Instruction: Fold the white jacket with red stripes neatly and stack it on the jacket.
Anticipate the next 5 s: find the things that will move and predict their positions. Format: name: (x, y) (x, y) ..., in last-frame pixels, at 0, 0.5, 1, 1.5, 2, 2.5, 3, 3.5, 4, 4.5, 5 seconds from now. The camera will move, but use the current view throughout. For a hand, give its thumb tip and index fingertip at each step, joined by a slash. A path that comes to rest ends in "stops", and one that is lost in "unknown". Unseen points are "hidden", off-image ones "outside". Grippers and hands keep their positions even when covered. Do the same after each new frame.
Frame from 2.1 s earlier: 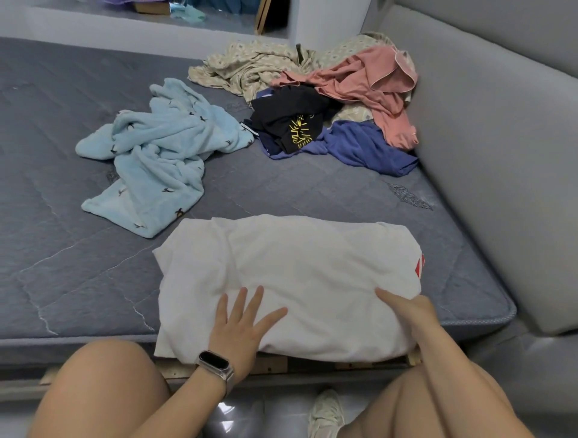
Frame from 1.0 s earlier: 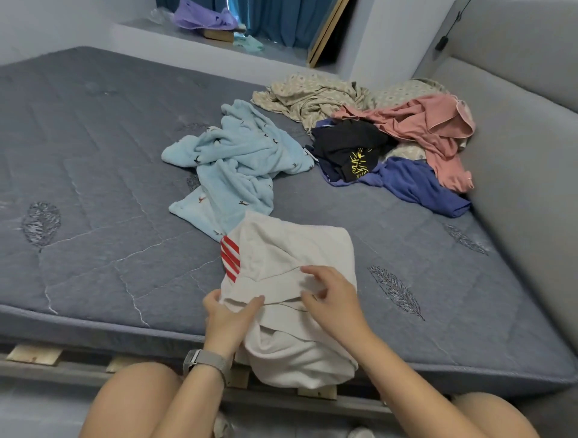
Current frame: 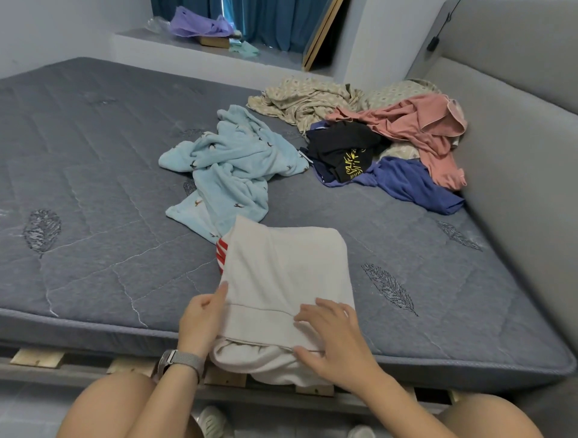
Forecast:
white jacket with red stripes: (284, 298) (281, 303) (284, 304) (283, 306) (278, 305) (276, 318) (275, 319) (29, 238) outside outside outside
left hand: (225, 281)/(223, 308) (210, 320)/(214, 316) (270, 268)/(244, 255) (245, 254)/(240, 270) (271, 278)/(256, 292) (278, 290)/(262, 291) (272, 246)/(258, 243) unknown
right hand: (293, 350)/(295, 322) (301, 373)/(282, 325) (311, 299)/(327, 289) (321, 294)/(322, 298) (319, 296)/(323, 297) (326, 295)/(318, 295) (314, 248)/(313, 253) outside unknown

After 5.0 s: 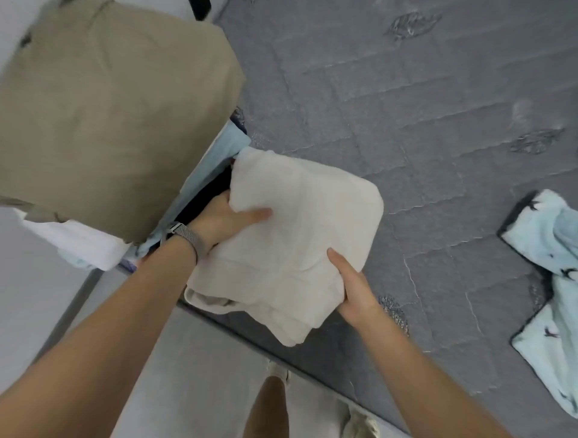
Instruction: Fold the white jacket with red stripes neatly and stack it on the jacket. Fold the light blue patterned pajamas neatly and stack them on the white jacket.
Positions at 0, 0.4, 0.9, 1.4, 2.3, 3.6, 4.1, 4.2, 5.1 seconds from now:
white jacket with red stripes: (289, 242) (277, 238) (263, 241) (232, 229) stops
light blue patterned pajama top: (551, 289) (551, 289) (551, 289) (551, 289) outside hidden hidden hidden hidden
left hand: (275, 206)/(262, 192) (263, 216)/(237, 209) (288, 248)/(276, 215) (345, 252)/(343, 230) outside unknown
right hand: (325, 254)/(323, 246) (299, 248)/(311, 241) (297, 259)/(305, 254) (381, 305)/(381, 297) outside unknown

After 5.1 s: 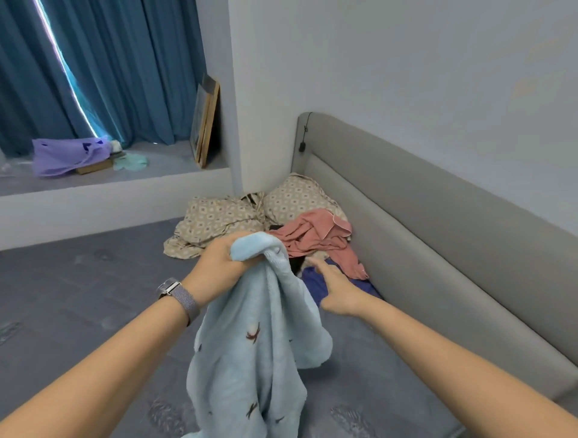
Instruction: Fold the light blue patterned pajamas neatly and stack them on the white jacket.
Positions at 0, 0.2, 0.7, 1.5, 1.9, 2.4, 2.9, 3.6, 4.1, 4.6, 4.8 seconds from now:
light blue patterned pajama top: (257, 339) (238, 338) (301, 329) (463, 312) (442, 299) (429, 277) (376, 311) (374, 305) (387, 298) (407, 324) (402, 317)
left hand: (273, 250)/(280, 242) (263, 215)/(268, 205) (271, 261)/(274, 248) (316, 348)/(278, 316) (333, 299)/(339, 304) (343, 257)/(364, 256) (370, 259)/(359, 221) (267, 224)/(272, 208) (358, 239)/(380, 215) (345, 295)/(329, 299) (371, 330)/(357, 319)
right hand: (323, 306)/(306, 260) (302, 351)/(308, 279) (328, 281)/(330, 298) (429, 284)/(391, 275) (451, 225)/(431, 205) (456, 235)/(418, 214) (378, 249)/(368, 244) (401, 262)/(390, 251) (356, 288)/(338, 227) (384, 249)/(369, 234) (402, 244)/(375, 223)

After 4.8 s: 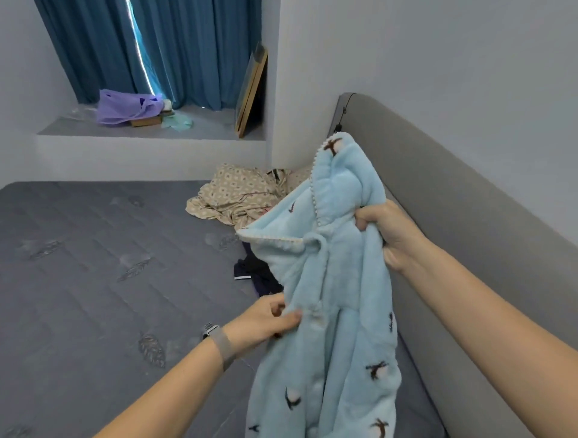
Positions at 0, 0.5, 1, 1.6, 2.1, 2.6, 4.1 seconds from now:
light blue patterned pajama top: (330, 303) (315, 342) (275, 382) (281, 350) (280, 328) (275, 349) (281, 397)
left hand: (309, 312)/(307, 300) (293, 310)/(295, 302) (217, 418)/(221, 386) (246, 279)/(237, 280) (265, 282)/(253, 267) (268, 325)/(261, 308) outside
right hand: (357, 231)/(341, 206) (378, 304)/(361, 285) (358, 343)/(337, 331) (318, 259)/(318, 251) (291, 282)/(292, 265) (285, 319)/(288, 304) (361, 418)/(362, 417)

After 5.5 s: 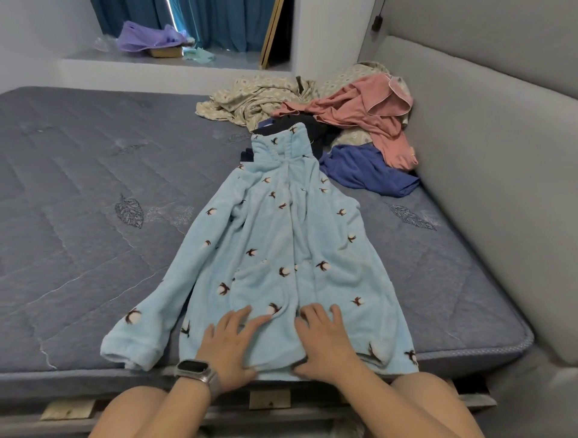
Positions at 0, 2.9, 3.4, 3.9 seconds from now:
right hand: (296, 373)/(298, 326) (370, 346)/(379, 327) (420, 337)/(424, 343) (372, 290)/(364, 288)

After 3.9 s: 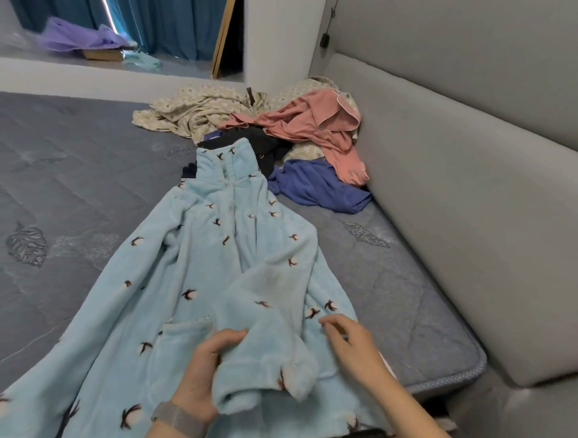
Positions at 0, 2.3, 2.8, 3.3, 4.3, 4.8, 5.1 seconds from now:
light blue patterned pajama top: (212, 303) (232, 281) hidden hidden (183, 261) (207, 272) (241, 267)
right hand: (326, 326)/(316, 326) (280, 204)/(285, 197) unknown

